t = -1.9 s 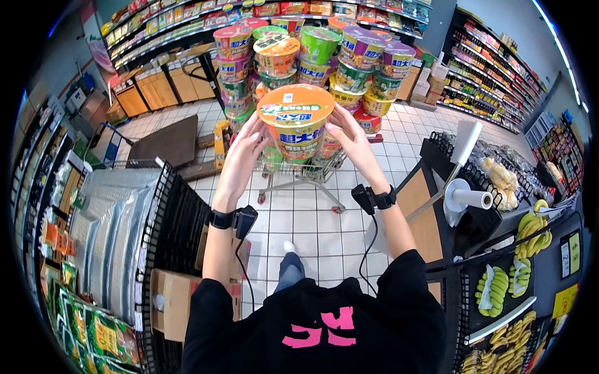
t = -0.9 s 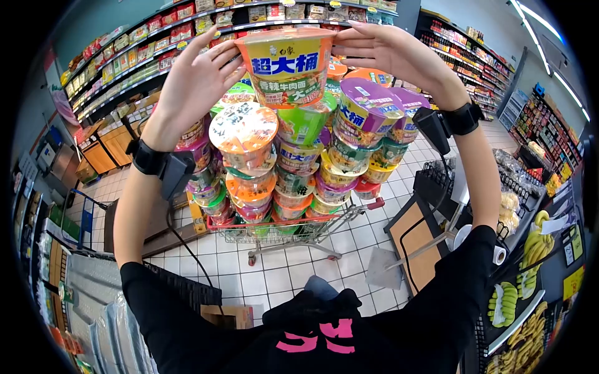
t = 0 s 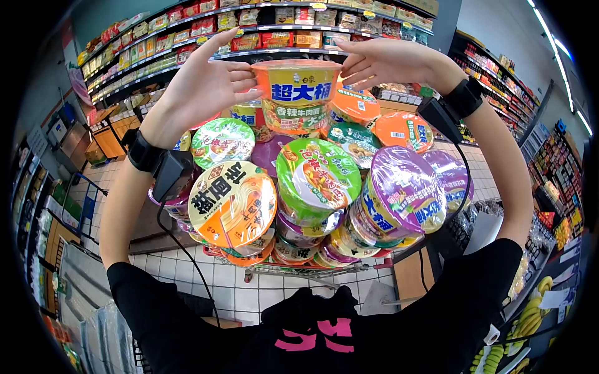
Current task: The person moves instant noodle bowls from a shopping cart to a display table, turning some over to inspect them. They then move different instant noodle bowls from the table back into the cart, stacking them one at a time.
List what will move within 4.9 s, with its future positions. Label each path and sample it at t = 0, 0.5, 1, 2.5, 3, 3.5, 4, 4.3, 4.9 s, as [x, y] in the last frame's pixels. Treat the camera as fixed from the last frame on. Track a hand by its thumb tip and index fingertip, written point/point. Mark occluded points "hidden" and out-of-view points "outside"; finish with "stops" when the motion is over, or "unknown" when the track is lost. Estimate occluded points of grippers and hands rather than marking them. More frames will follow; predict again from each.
large orange-lidded noodle bowl: [297, 95] [297, 105] [300, 106] [298, 128] stops
large red-lidded noodle bowl: [247, 112] [247, 112] [247, 112] [247, 112] [254, 105] [251, 106] [250, 102] [251, 104] [258, 95]
left hand: [227, 32]/[258, 67] [240, 42]/[267, 78] [239, 44]/[273, 72] [231, 77]/[238, 83] [233, 76]/[240, 89] [230, 77]/[235, 88] [227, 69]/[234, 82] [228, 73]/[237, 85] [253, 92]/[263, 102]
right hand: [338, 43]/[343, 69] [324, 55]/[342, 72] [320, 61]/[340, 80] [293, 84]/[303, 96] [290, 29]/[311, 49] [258, 66]/[282, 80] [257, 61]/[271, 66] [270, 79]/[291, 80] [294, 109]/[310, 104]

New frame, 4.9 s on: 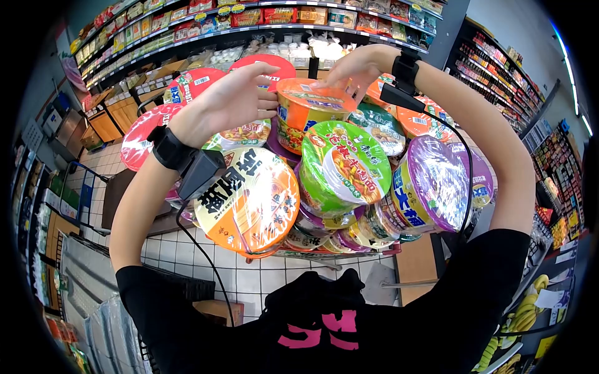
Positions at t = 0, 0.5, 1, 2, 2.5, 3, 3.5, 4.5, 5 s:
noodle bowl with cream and orange lid: [247, 200] [247, 200] [247, 200] [247, 200] [249, 200] [256, 188] [257, 179] [254, 186] [254, 190]
left hand: [270, 66]/[282, 77] [263, 42]/[285, 61] [258, 45]/[277, 56] [107, 173]/[113, 137] [170, 190]/[144, 158] [172, 176]/[147, 155] [176, 189]/[146, 165] [181, 208]/[152, 186] [179, 211]/[150, 190]
right hand: [315, 87]/[328, 82] [322, 92]/[329, 78] [318, 95]/[329, 82] [235, 142]/[309, 61] [238, 260]/[229, 220] [240, 238]/[227, 203] [245, 228]/[228, 193] [239, 242]/[229, 204] [236, 255]/[232, 208]

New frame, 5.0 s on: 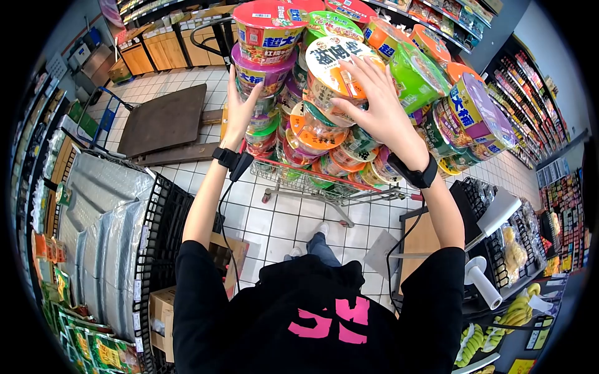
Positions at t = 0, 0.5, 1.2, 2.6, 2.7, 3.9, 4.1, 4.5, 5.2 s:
left hand: [261, 81]/[233, 61] [261, 88]/[233, 68] [284, 156]/[280, 154] [288, 154]/[284, 158] [288, 154]/[284, 158] [284, 148]/[276, 153] [288, 150]/[277, 154] [289, 153]/[279, 155] [332, 146]/[291, 121]

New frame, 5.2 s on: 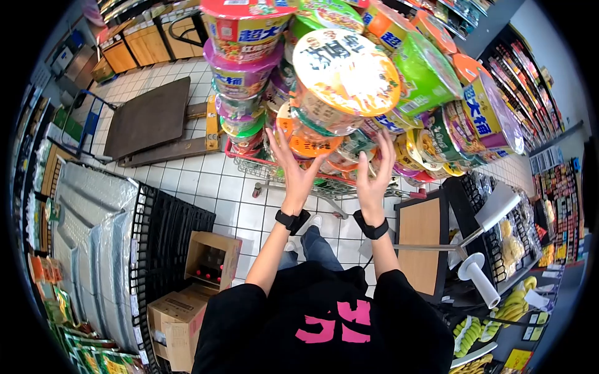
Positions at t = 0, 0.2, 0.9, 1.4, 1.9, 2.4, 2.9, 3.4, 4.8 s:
noodle bowl with cream and orange lid: [343, 80] [343, 80] [343, 80] [339, 57] [337, 54] [339, 51] [341, 50] [340, 55] [337, 60]
left hand: [325, 152]/[276, 124] [333, 142]/[287, 115] [330, 126]/[288, 106] unknown
right hand: [363, 152]/[379, 132] [399, 153]/[414, 139] [401, 133]/[419, 111] [347, 94]/[363, 60] [355, 85]/[372, 49] [359, 83]/[377, 46] [358, 81]/[374, 46] [355, 86]/[374, 53] [343, 103]/[387, 64]

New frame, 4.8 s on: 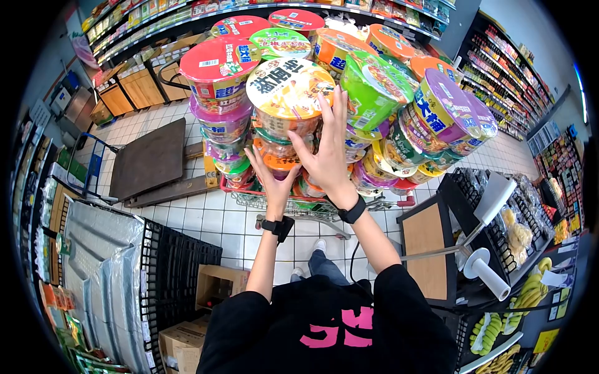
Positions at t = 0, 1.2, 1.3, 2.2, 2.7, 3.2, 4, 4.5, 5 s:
left hand: [300, 164]/[254, 144] [227, 184]/[199, 172] [225, 172]/[196, 160] [223, 143]/[198, 110] [219, 136]/[198, 107] [221, 133]/[198, 105] [222, 137]/[197, 109] [203, 153]/[192, 131] [189, 203]/[186, 192]
right hand: [294, 133]/[321, 92] [276, 210]/[273, 190] [262, 206]/[260, 179] [223, 136]/[249, 110] [225, 131]/[247, 111] [224, 127]/[243, 108] [221, 136]/[249, 112] [229, 181]/[240, 162] [247, 202]/[252, 189]

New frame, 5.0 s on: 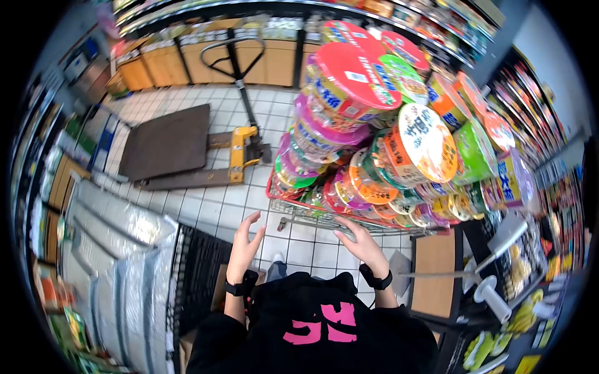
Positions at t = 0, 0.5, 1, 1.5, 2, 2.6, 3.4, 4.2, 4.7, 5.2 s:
left hand: [264, 225]/[258, 210] [226, 320]/[219, 314] [168, 272]/[164, 266] [151, 217]/[151, 213] [162, 145]/[160, 142] [140, 146]/[139, 147] [106, 222]/[107, 227] [76, 274]/[80, 278] [72, 292]/[75, 294] [54, 270]/[53, 273]
right hand: [337, 232]/[338, 216] [275, 259]/[268, 243] [199, 206]/[197, 193] [196, 152]/[200, 145] [208, 116]/[213, 111] [179, 102]/[182, 99] [95, 167]/[94, 168] [64, 219]/[58, 220] [66, 225]/[54, 225] [62, 233]/[55, 230]

